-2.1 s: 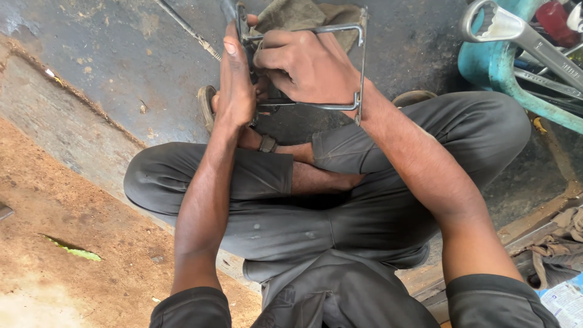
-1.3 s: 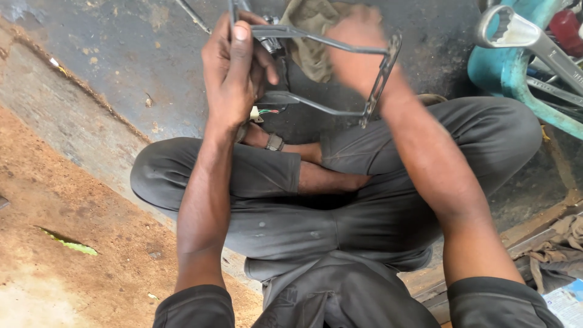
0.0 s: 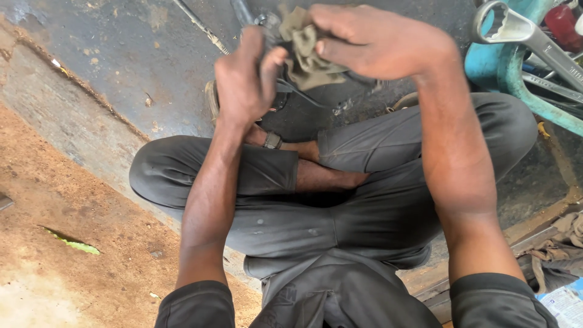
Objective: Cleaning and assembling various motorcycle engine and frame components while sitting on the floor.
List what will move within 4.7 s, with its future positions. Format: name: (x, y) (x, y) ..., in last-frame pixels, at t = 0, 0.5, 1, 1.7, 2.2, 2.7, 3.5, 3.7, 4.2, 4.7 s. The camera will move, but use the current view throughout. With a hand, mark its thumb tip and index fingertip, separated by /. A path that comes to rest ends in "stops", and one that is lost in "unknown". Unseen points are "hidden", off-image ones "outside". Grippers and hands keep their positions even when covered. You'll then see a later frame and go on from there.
black metal bracket frame: (305, 64) (296, 63) (312, 61) (306, 63) (309, 72) (310, 62) (308, 70) (308, 71) stops
olive green rag: (312, 53) (321, 59) (326, 52) (328, 19) (302, 33) (318, 42) (315, 36) (312, 37) (305, 35) (312, 32)
left hand: (281, 48)/(261, 46) (255, 28)/(235, 10) (295, 47)/(273, 22) (285, 47)/(276, 44) (288, 52)/(280, 48) (279, 58)/(277, 44) (293, 57)/(286, 49) (293, 57)/(287, 51) (294, 56)/(290, 56) (289, 54)/(285, 44)
right hand: (317, 46)/(312, 34) (319, 41)/(326, 38) (340, 13)/(335, 18) (338, 5)/(335, 5) (303, 5)/outside outside outside outside (310, 5)/(317, 8) (352, 7)/(356, 19)

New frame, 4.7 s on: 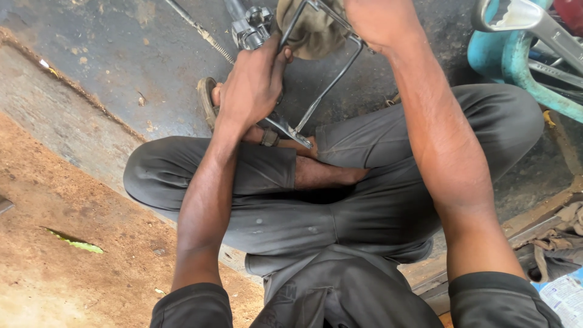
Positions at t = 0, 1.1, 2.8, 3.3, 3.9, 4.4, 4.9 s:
black metal bracket frame: (308, 71) (312, 68) (228, 31) (224, 33) (298, 43) (297, 60) (296, 57)
olive green rag: (312, 27) (311, 33) (264, 27) (323, 20) (407, 11) (376, 5) (384, 4)
left hand: (287, 50)/(283, 40) (289, 54)/outside (203, 14)/(211, 50) (191, 11)/(200, 43) (281, 44)/(280, 30) (279, 45)/(285, 52) (282, 37)/(276, 39)
right hand: (352, 2)/(356, 14) outside/(308, 2) (308, 47)/(300, 6) unknown

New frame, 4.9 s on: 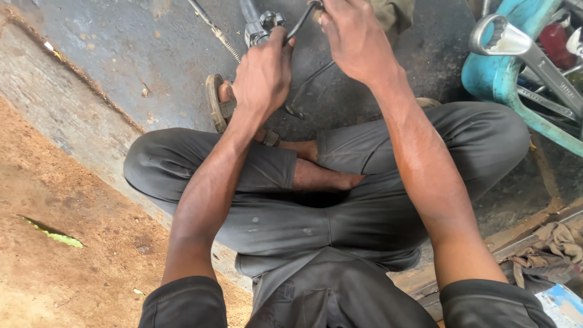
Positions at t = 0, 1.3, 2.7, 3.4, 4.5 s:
black metal bracket frame: (302, 59) (304, 65) (299, 76) (296, 78) (295, 78)
olive green rag: (390, 16) (378, 23) (382, 23) (381, 27) (376, 26)
left hand: (290, 39)/(283, 40) (318, 43)/(302, 22) (285, 22)/(287, 15) (279, 25)/(287, 27) (279, 26)/(291, 25)
right hand: (322, 13)/(317, 5) (338, 22)/(307, 20) (304, 34)/(306, 14) (297, 31)/(286, 22) (300, 25)/(292, 15)

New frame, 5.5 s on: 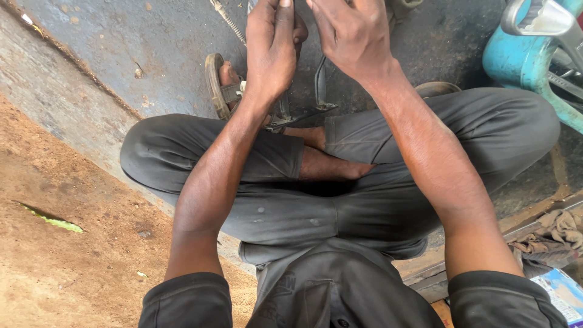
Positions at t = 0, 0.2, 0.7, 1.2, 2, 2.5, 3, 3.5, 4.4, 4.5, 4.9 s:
black metal bracket frame: (307, 64) (307, 63) (307, 61) (311, 61) (304, 60) (303, 61) (303, 18) (311, 30) (312, 34) (315, 28) (316, 26)
olive green rag: (398, 9) (396, 10) (392, 14) (346, 33) (407, 9) (405, 15) (351, 36) (348, 36) (329, 46) (333, 41) (339, 36)
left hand: outside/(297, 17) (287, 4)/(301, 6) (289, 7)/(300, 5) (297, 11)/(314, 1) (289, 1)/(295, 31) outside/(300, 20) (299, 10)/(304, 16) (305, 32)/(308, 31) (307, 24)/(303, 19) stops
right hand: (317, 5)/outside (311, 3)/outside (310, 4)/outside outside/(362, 7) (314, 4)/(319, 8) (316, 4)/(325, 15) outside (332, 2)/(322, 3) (322, 0)/outside outside outside

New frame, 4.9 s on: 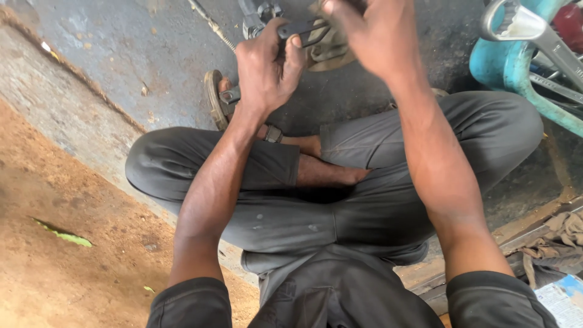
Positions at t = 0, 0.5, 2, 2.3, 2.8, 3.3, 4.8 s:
black metal bracket frame: (308, 38) (278, 39) (288, 39) (285, 39) (283, 36) (279, 43) (289, 55)
olive green rag: (330, 47) (334, 38) (337, 36) (334, 42) (343, 23) (323, 42) hidden
left hand: (297, 36)/(294, 29) (231, 27)/(255, 25) (262, 19)/outside (237, 7)/(253, 2) (224, 5)/(250, 7) (230, 11)/(256, 9) (303, 76)/(290, 1)
right hand: (329, 9)/(326, 7) (339, 6)/(346, 4) (345, 3)/outside (347, 37)/(353, 13) outside (318, 9)/outside (286, 46)/(297, 43)

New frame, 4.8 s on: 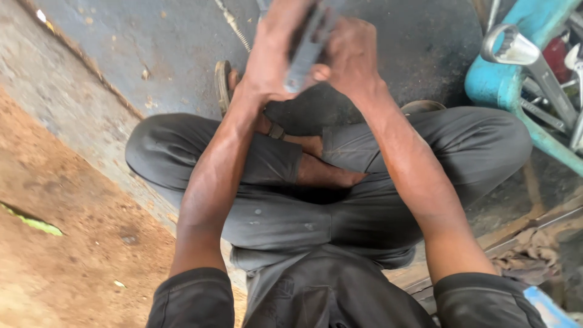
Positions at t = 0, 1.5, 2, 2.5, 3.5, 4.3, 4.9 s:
black metal bracket frame: (308, 50) (301, 62) (304, 55) (306, 51) (320, 61) (328, 59) (328, 59)
small bolt: hidden hidden hidden outside (341, 53) (344, 57) (345, 57)
left hand: (322, 72)/outside (301, 28)/(305, 10) (324, 50)/(314, 17) (335, 51)/(333, 59) (349, 70)/(343, 54) (340, 70)/(346, 57) (342, 72)/(345, 57)

